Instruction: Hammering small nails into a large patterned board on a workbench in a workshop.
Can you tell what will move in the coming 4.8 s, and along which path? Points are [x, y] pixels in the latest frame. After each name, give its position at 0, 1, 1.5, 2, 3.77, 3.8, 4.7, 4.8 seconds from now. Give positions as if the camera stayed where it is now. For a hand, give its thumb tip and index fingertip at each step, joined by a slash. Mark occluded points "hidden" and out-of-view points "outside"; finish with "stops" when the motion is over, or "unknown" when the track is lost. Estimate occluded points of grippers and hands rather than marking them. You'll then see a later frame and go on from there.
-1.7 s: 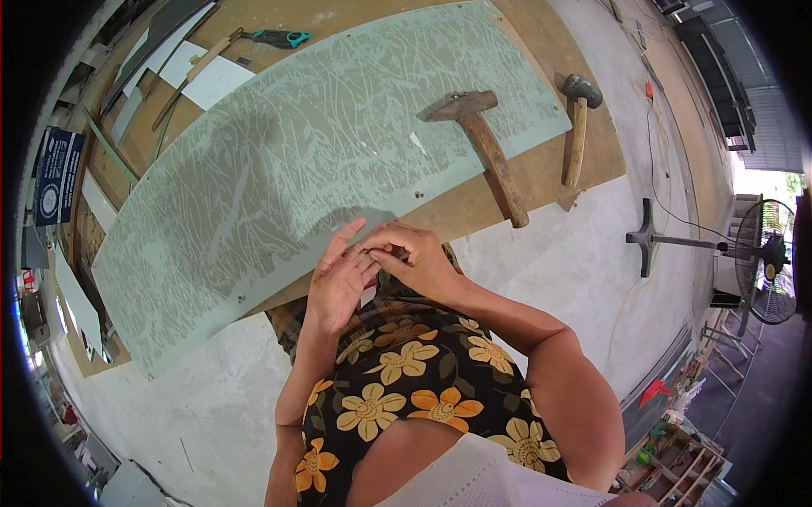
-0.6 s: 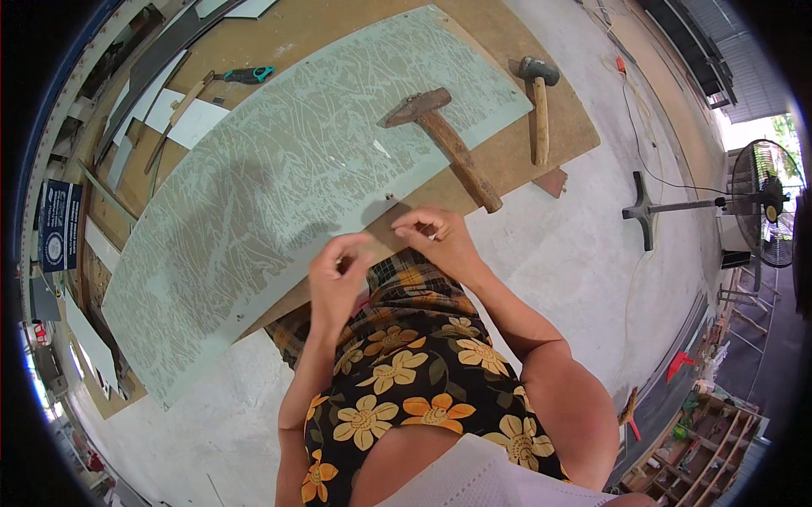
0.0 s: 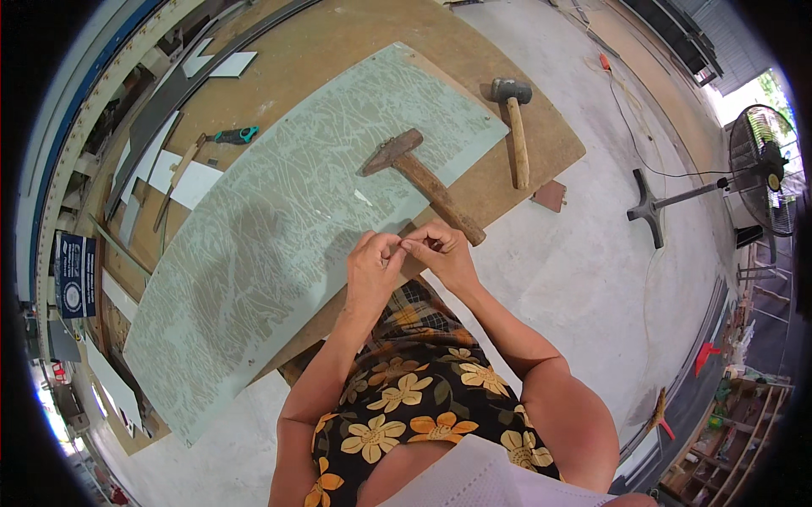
metal hammer with wooden handle: [419, 175] [467, 191] [476, 227] [470, 230] [458, 218] [458, 219] [396, 253] [381, 263]
small metal nail: [401, 242] [413, 189] [416, 194] [417, 198] [420, 195] [420, 196] [416, 202] [416, 202]
left hand: [400, 251]/[397, 243] [416, 194]/[412, 189] [417, 199]/[414, 194] [418, 203]/[416, 199] [424, 204]/[422, 197] [424, 204]/[422, 198] [313, 248]/[315, 236] [300, 264]/[301, 249]
right hand: [406, 246]/[407, 246] [475, 224]/[473, 224] [476, 255]/[472, 258] [470, 261]/[472, 265] [463, 246]/[467, 250] [463, 246]/[468, 250] [415, 281]/[418, 280] [403, 288]/[409, 288]

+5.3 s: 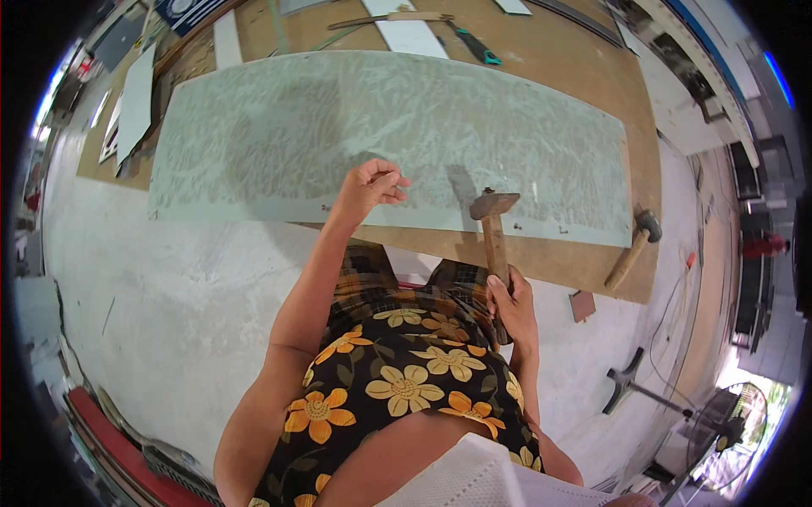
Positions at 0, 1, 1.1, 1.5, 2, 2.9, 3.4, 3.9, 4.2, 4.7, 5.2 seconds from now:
metal hammer with wooden handle: [495, 245] [475, 236] [469, 233] [455, 212] [420, 153] [365, 113] [436, 166] [443, 170] [442, 171] [433, 173] [434, 175]
small metal nail: hidden hidden hidden hidden [345, 95] [326, 94] hidden hidden hidden hidden hidden
left hand: [393, 173]/[397, 170] [333, 100]/[332, 98] [339, 95]/[336, 91] [339, 94]/[338, 92] [343, 100]/[333, 89] [327, 98]/[322, 89] [312, 157]/[310, 149] [227, 206]/[225, 199] [207, 208]/[206, 202] [250, 176]/[251, 171] [290, 209]/[289, 201]
right hand: [490, 277]/[489, 275] [472, 269]/[474, 267] [467, 266]/[470, 265] [455, 249]/[458, 245] [420, 190]/[425, 189] [367, 133]/[377, 143] [435, 194]/[438, 201] [443, 194]/[444, 198] [441, 194]/[441, 197] [429, 199]/[439, 210] [430, 205]/[438, 201]

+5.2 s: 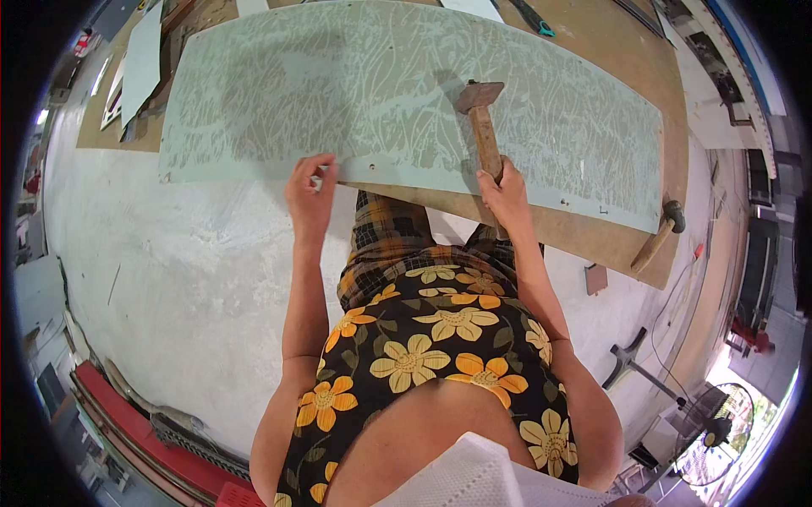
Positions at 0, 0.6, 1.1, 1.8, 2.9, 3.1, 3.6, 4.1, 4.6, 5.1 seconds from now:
metal hammer with wooden handle: [485, 139] [479, 138] [476, 136] [572, 205] [573, 245] [577, 246] [579, 244] [573, 243] stops
left hand: [331, 166]/[330, 157] [364, 167]/[363, 163] [364, 172]/[365, 164] [524, 214]/[536, 204] [550, 199]/[557, 190] [547, 199]/[558, 186] [545, 195]/[557, 184] [543, 192]/[555, 181] [553, 202]/[556, 196] [549, 197]/[553, 193]
right hand: [480, 170]/[486, 167] [475, 173]/[486, 166] [473, 174]/[485, 168] [555, 236]/[558, 228] [557, 271]/[558, 266] [561, 275]/[561, 266] [563, 269]/[561, 262] stops

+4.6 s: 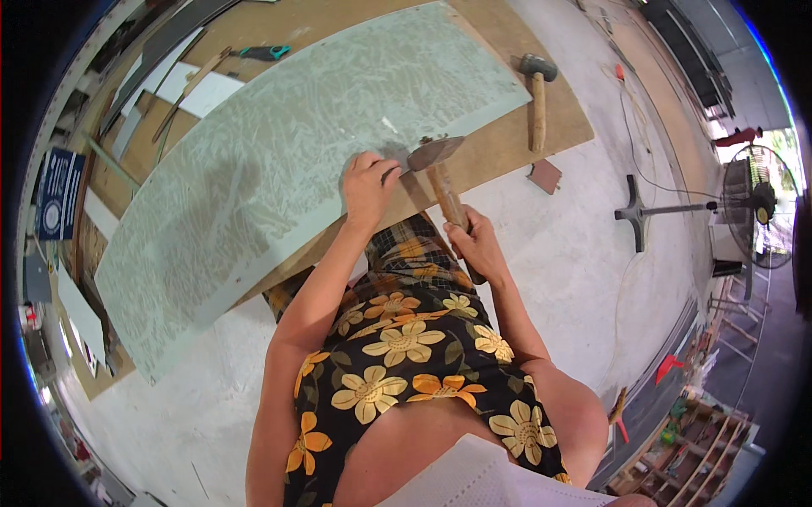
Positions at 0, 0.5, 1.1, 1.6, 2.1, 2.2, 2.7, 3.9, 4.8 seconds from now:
metal hammer with wooden handle: [445, 194] [444, 191] [438, 194] [437, 189] [409, 193] [398, 196] [331, 209] [311, 183] [319, 193]
left hand: [396, 172]/[393, 165] [390, 172]/[389, 165] [392, 178]/[389, 159] [356, 197]/[349, 177] [267, 240]/[254, 229] [248, 255]/[234, 247] [217, 306]/[192, 316] [223, 302]/[198, 337] [108, 291]/[97, 291]
right hand: [448, 224]/[447, 219] [444, 223]/[445, 219] [440, 226]/[439, 216] [440, 223]/[442, 222] [417, 227]/[419, 226] [409, 229]/[411, 229] [355, 238]/[356, 236] [330, 206]/[332, 203] [326, 206]/[343, 215]

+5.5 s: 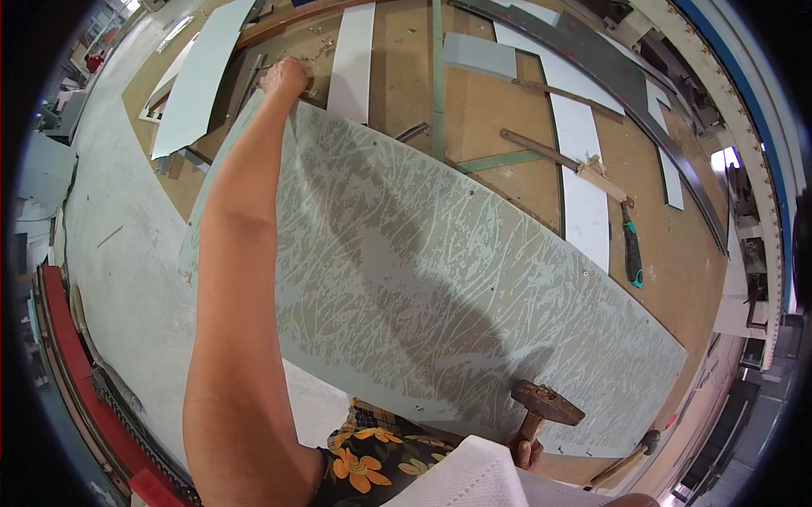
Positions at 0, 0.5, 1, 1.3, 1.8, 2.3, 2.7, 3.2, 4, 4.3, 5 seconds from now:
metal hammer with wooden handle: [533, 420] [535, 417] [537, 413] [540, 407] [537, 404] [494, 410] [426, 402] [414, 390] [420, 393] [397, 395] [514, 460]
small metal nail: hidden hidden hidden hidden [359, 350] [359, 351] [363, 351] [363, 351] [363, 351] [350, 350] [490, 431]
left hand: [300, 72]/[300, 72] [299, 69]/[299, 70] [272, 74]/[271, 74] [246, 268]/[247, 261] [355, 352]/[357, 348] [361, 355]/[361, 351] [363, 356]/[360, 354] [363, 357]/[359, 354] [365, 357]/[361, 356] [354, 354]/[350, 352] [484, 434]/[485, 429]
right hand: [527, 441]/[512, 443] [527, 440]/[512, 439] [528, 432]/[513, 434] [532, 423]/[515, 426] [520, 417]/[514, 420] [478, 431]/[483, 433] [418, 429]/[429, 418] [406, 420]/[421, 409] [412, 421]/[427, 411] [398, 429]/[418, 411] [490, 481]/[503, 465]

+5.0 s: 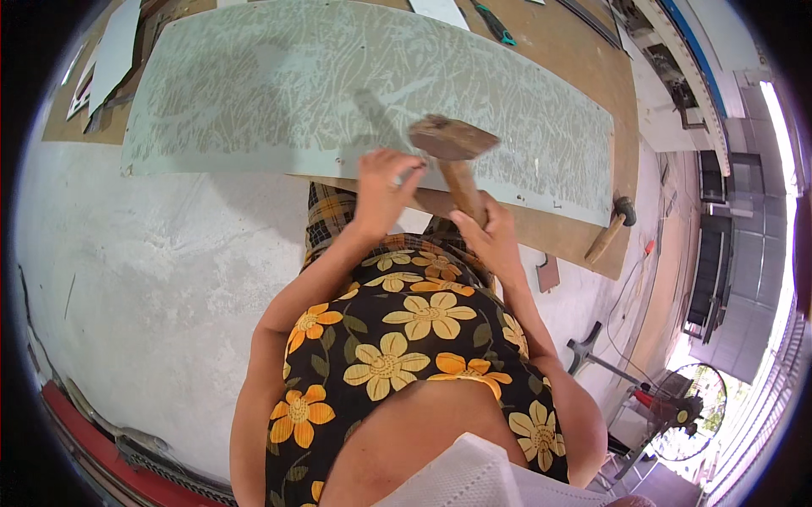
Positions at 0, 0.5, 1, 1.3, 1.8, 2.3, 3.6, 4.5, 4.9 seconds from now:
metal hammer with wooden handle: [463, 185] [504, 228] [498, 223] [493, 222] [500, 225] [486, 220] [493, 219] [487, 220] [482, 217]
small metal nail: [421, 165] [465, 184] [465, 184] [464, 184] [463, 185] [457, 185] [463, 183] [460, 184] [455, 185]
left hand: [417, 170]/[415, 162] [459, 190]/[459, 185] [459, 189]/[459, 185] [458, 191]/[458, 185] [458, 191]/[458, 186] [456, 190]/[456, 184] [458, 190]/[458, 184] [453, 190]/[455, 183] [450, 190]/[452, 184]
right hand: [451, 217]/[460, 206] [492, 252]/[492, 254] [485, 248]/[488, 244] [484, 249]/[489, 244] [487, 248]/[492, 243] [482, 246]/[490, 242] stops

